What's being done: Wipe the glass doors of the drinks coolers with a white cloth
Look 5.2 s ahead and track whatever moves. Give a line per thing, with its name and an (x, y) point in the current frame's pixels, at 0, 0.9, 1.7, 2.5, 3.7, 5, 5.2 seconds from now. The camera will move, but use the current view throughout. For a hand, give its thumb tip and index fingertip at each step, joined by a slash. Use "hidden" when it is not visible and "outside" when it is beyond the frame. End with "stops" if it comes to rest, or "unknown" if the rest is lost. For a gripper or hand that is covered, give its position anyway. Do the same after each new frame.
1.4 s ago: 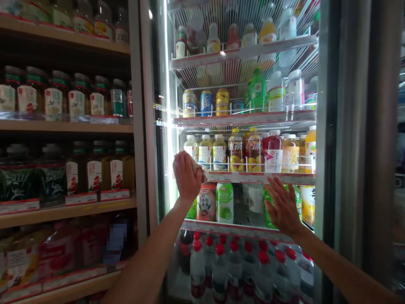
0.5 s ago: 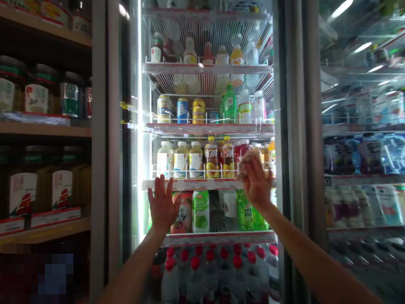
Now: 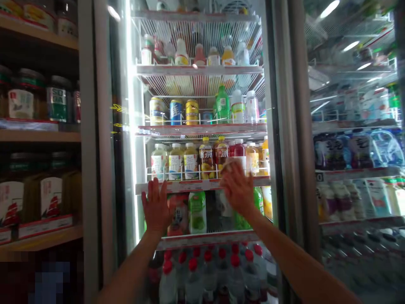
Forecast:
white cloth: (230, 176) (204, 212) (266, 214) (224, 220) (245, 198) (216, 186) (257, 168)
left hand: (175, 197)/(165, 181) (174, 198)/(165, 182) (174, 215)/(168, 199) stops
right hand: (227, 186)/(225, 173) (201, 226)/(196, 209) (252, 226)/(257, 210) (222, 240)/(220, 221) (239, 211)/(241, 194) (217, 201)/(211, 184) (248, 179)/(253, 162)

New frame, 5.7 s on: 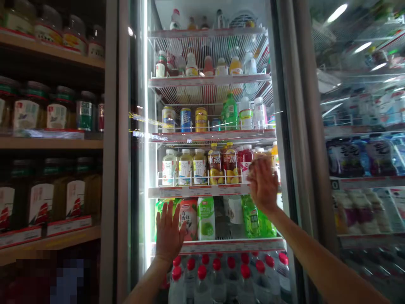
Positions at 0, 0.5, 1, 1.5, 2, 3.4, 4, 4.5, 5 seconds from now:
white cloth: (258, 169) (245, 160) (186, 159) (124, 165) (161, 148) (278, 134) (268, 151) (273, 162) (272, 169)
left hand: (182, 221)/(179, 206) (175, 221)/(174, 204) (158, 226)/(157, 208) (144, 245)/(149, 225) (165, 194)/(162, 179) (179, 188)/(167, 173) stops
right hand: (251, 180)/(255, 163) (237, 172)/(237, 156) (186, 172)/(179, 155) (123, 179)/(112, 167) (166, 162)/(154, 147) (266, 141)/(272, 126) (259, 162)/(262, 146) (262, 174)/(266, 158) (260, 181)/(263, 165)

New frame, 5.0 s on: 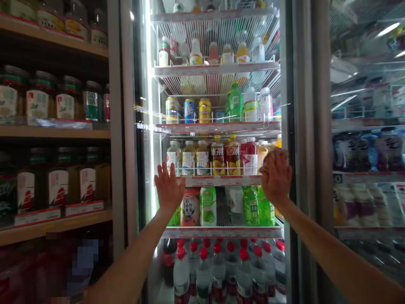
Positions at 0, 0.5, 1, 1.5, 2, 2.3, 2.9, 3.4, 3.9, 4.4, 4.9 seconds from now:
white cloth: (275, 161) (272, 171) (274, 180) (269, 194) (274, 208) (240, 218) (267, 214) (248, 200) (225, 204) (197, 211) (161, 209)
right hand: (262, 174)/(266, 158) (262, 187)/(264, 171) (262, 194)/(265, 178) (260, 206)/(262, 190) (265, 222)/(268, 206) (242, 235)/(236, 220) (258, 229)/(258, 213) (243, 214)/(240, 197) (226, 220)/(216, 207) (201, 230)/(190, 219) (166, 227)/(154, 216)

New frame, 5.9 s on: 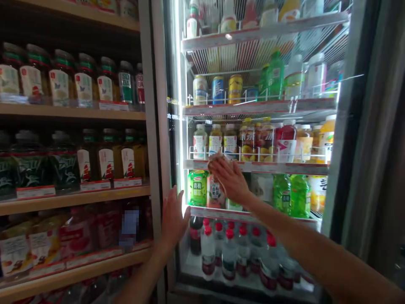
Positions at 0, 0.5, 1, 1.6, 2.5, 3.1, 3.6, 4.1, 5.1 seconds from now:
white cloth: (216, 164) (253, 163) (268, 172) (282, 184) (341, 172) (329, 190) (266, 180) (267, 168) (262, 150)
left hand: (187, 207)/(183, 192) (212, 191)/(209, 176) (223, 191)/(221, 175) (224, 191)/(221, 175) (224, 190)/(222, 174) (224, 191)/(221, 175) (223, 191)/(221, 176) (222, 192)/(221, 176) (246, 183)/(247, 164)
right hand: (219, 185)/(210, 171) (250, 184)/(244, 169) (265, 188)/(259, 173) (283, 199)/(274, 184) (325, 189)/(336, 172) (319, 199)/(328, 183) (269, 195)/(259, 179) (269, 183)/(262, 167) (257, 166)/(265, 145)

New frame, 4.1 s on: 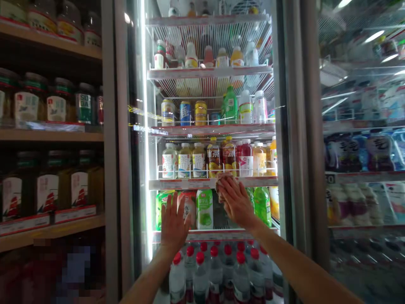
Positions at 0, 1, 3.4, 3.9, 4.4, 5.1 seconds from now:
white cloth: (225, 185) (218, 168) hidden hidden (207, 180) (191, 162)
smartphone: (77, 266) (77, 266) (90, 261) (90, 261) (87, 258) (87, 258)
left hand: (187, 212)/(185, 195) (205, 201)/(204, 183) (101, 258)/(73, 258) (90, 256)/(75, 258) (88, 243)/(86, 230) (201, 172)/(197, 157)
right hand: (228, 198)/(220, 184) (216, 183)/(218, 165) unknown

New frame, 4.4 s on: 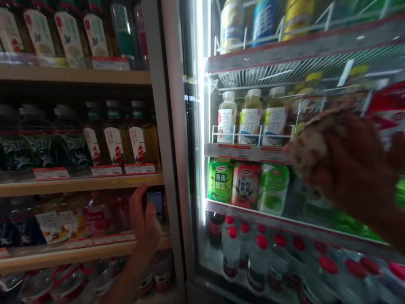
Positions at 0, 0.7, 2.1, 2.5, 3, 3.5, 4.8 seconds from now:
white cloth: (320, 148) (296, 106) (340, 106) (363, 111) (320, 147) (303, 158) (221, 145)
left hand: (151, 202)/(147, 187) (315, 131)/(315, 95) (352, 131)/(368, 98) (384, 142)/(403, 105) (326, 170)/(348, 148) (310, 175)/(325, 157) (254, 158)/(245, 135)
right hand: (311, 162)/(316, 134) outside outside outside outside outside outside

